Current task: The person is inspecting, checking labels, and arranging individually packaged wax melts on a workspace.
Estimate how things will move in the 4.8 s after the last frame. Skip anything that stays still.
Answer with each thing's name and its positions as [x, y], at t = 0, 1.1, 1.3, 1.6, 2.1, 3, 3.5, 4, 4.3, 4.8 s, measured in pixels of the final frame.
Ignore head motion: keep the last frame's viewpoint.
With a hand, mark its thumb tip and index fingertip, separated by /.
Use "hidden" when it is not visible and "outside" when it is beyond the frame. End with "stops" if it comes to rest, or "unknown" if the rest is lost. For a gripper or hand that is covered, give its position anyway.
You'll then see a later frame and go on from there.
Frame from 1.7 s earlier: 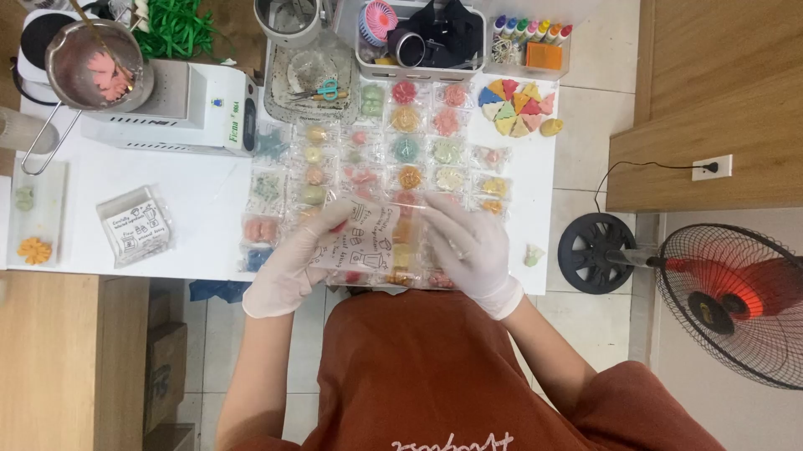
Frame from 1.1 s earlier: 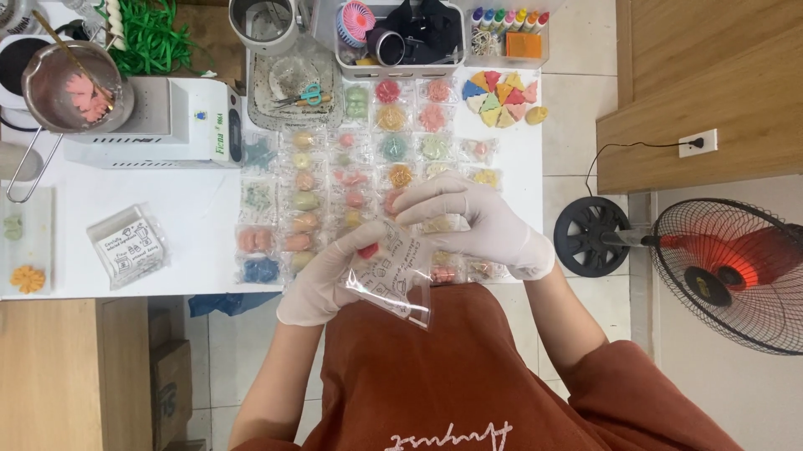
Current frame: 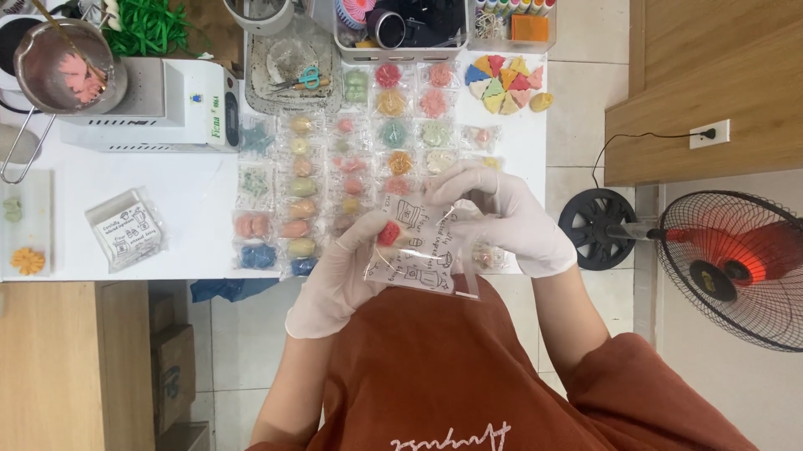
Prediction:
printed clear bag with red wax melt: [420, 247] [413, 188] [408, 188] [371, 167] [338, 210] [208, 303] [99, 433] [89, 440] [69, 420] [103, 339]
left hand: [376, 217]/[393, 204] [363, 189]/[366, 185] [361, 187]/[360, 185] [362, 196]/[355, 197] [334, 217]/[334, 224] [208, 321]/[197, 333] outside outside [76, 435]/[70, 435] [72, 358]/[66, 361]
right hand: [454, 236]/[443, 204] [446, 167]/[446, 154] [444, 157]/[444, 140] [407, 175]/[404, 158] [358, 207]/[340, 185] [264, 174]/[255, 167] [177, 223]/[181, 214] [206, 173]/[217, 168] [208, 177]/[215, 165] [159, 289]/[116, 259]

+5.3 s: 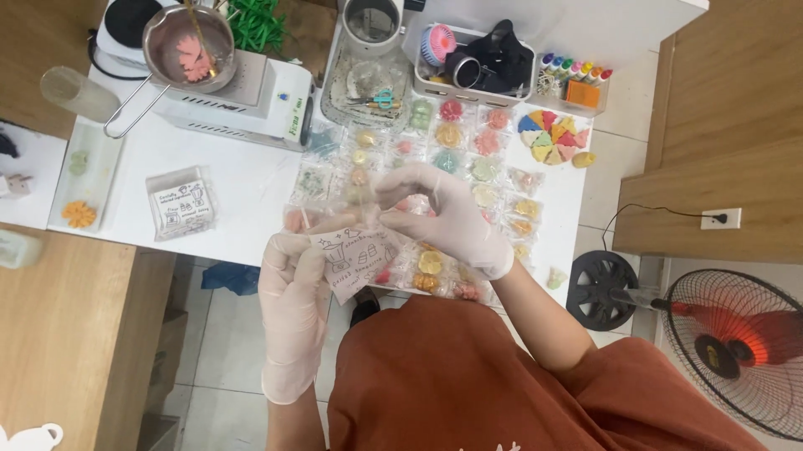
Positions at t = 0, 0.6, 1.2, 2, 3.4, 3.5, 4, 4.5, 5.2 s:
printed clear bag with red wax melt: [353, 254] [439, 255] [420, 265] [400, 258] [409, 245] [409, 243] [419, 223] [417, 221] [415, 230]
left hand: [317, 250]/[313, 251] [409, 248]/[406, 249] [385, 266]/[378, 268] [357, 246]/[349, 249] [389, 241]/[378, 230] [392, 237]/[368, 214] [411, 238]/[415, 221] [410, 225]/[417, 212] [402, 232]/[408, 221]
right hand: [387, 221]/[380, 187] [470, 213]/[475, 207] [450, 236]/[440, 194] [439, 209]/[435, 207] [435, 228]/[443, 195] [437, 227]/[436, 176] [457, 210]/[437, 160] [443, 217]/[427, 209] [441, 221]/[425, 203]

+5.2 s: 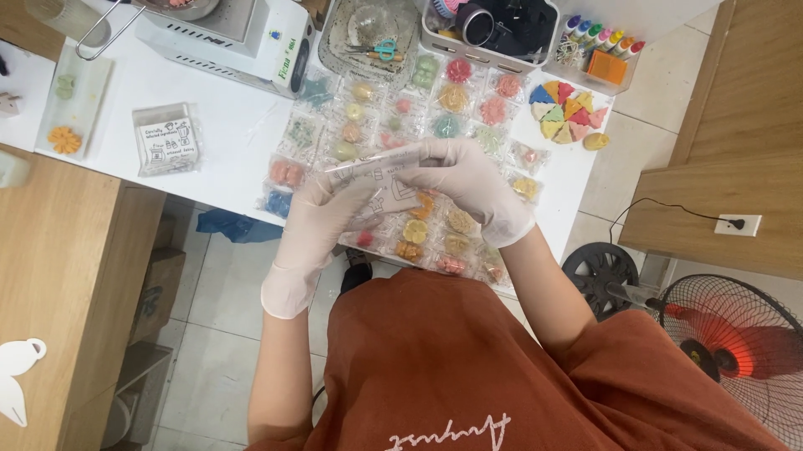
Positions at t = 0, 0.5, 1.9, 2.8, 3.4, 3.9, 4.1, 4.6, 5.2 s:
printed clear bag with red wax melt: [379, 184] [384, 197] [468, 241] [572, 160] [553, 169] [556, 169] [557, 169] [552, 157] [552, 157]
left hand: [363, 184]/[374, 174] [363, 191]/[377, 173] [479, 239]/[478, 226] [523, 196]/[518, 173] [542, 177]/[548, 137] [544, 180]/[555, 136] [554, 180]/[567, 134] [483, 193]/[468, 159] [163, 171]/[141, 138]
right hand: [407, 178]/[394, 158] [422, 192]/[400, 181] [490, 244]/[483, 237] [599, 169]/[590, 166] [577, 167]/[575, 167] [574, 167]/[583, 170] [576, 167]/[595, 173] [645, 199]/[646, 198] [577, 191]/[582, 186]

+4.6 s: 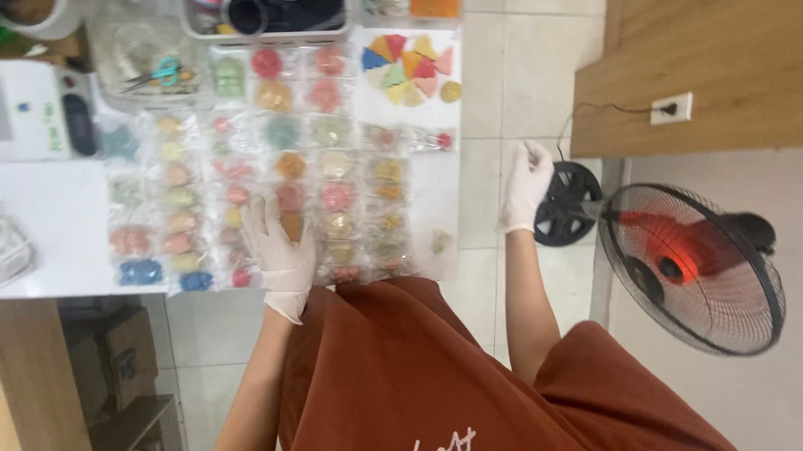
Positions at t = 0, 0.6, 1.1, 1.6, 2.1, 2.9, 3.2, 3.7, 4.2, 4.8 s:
empty printed clear bag: [11, 248] [11, 248] outside outside [89, 299] [129, 276] [127, 270] [162, 243] [146, 238] [171, 234]
left hand: [311, 221]/[274, 195] outside outside outside [31, 297]/[57, 268] [25, 306]/outside [107, 299]/[76, 259] [141, 272]/[125, 232] [138, 255]/[92, 201] [145, 245]/[126, 203]
right hand: [521, 147]/[527, 143] [406, 188]/[412, 178] [377, 262]/[385, 247] [314, 279]/[324, 266] [62, 333]/[57, 310] [111, 306]/[122, 287] [84, 317]/[72, 297] [98, 307]/[86, 287] [99, 302]/[90, 284] [131, 285]/[116, 269]

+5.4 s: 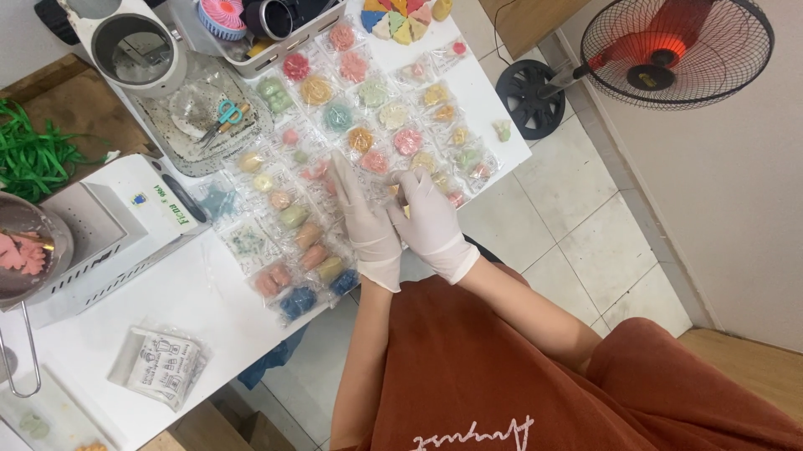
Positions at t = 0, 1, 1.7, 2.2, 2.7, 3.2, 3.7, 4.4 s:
empty printed clear bag: [380, 192] [383, 189] [398, 195] [439, 162] [467, 148] [452, 135] [433, 136] [422, 149]
left hand: [377, 192]/[335, 154] [381, 186]/[351, 159] [418, 197]/[374, 169] [405, 164]/[435, 150] [436, 131]/[442, 135] [454, 153]/[409, 127] [429, 149]/[384, 117] [428, 160]/[380, 129]
right hand: [391, 202]/[389, 182] [407, 203]/[404, 182] [431, 181]/[434, 166] [456, 168]/[451, 152] [483, 141]/[479, 127] [469, 140]/[470, 127] [449, 144]/[450, 136] [436, 142]/[444, 134]

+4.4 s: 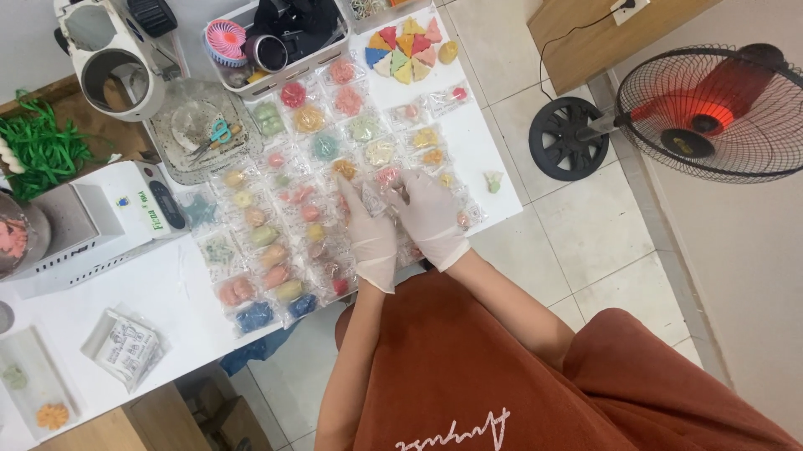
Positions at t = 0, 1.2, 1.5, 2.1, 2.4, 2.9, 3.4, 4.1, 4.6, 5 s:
empty printed clear bag: [375, 198] [374, 213] [379, 220] [389, 217] [397, 210] [393, 196] [403, 192] [415, 178] [402, 179] [388, 174]
left hand: [381, 209]/[338, 172] [381, 224]/[340, 179] [389, 233]/[379, 184] [361, 203]/[386, 183] [368, 188]/[384, 168] [406, 205]/[375, 166] [384, 167]/[404, 165] [394, 175]/[391, 173] [412, 193]/[366, 163] [388, 188]/[354, 164]
right hand: [389, 194]/[399, 187] [392, 206]/[396, 188] [381, 208]/[391, 197] [395, 208]/[395, 197] [403, 208]/[397, 194] [406, 200]/[406, 186] [416, 195]/[410, 186] [431, 181]/[421, 167] [416, 187]/[411, 175] [399, 181]/[400, 170]

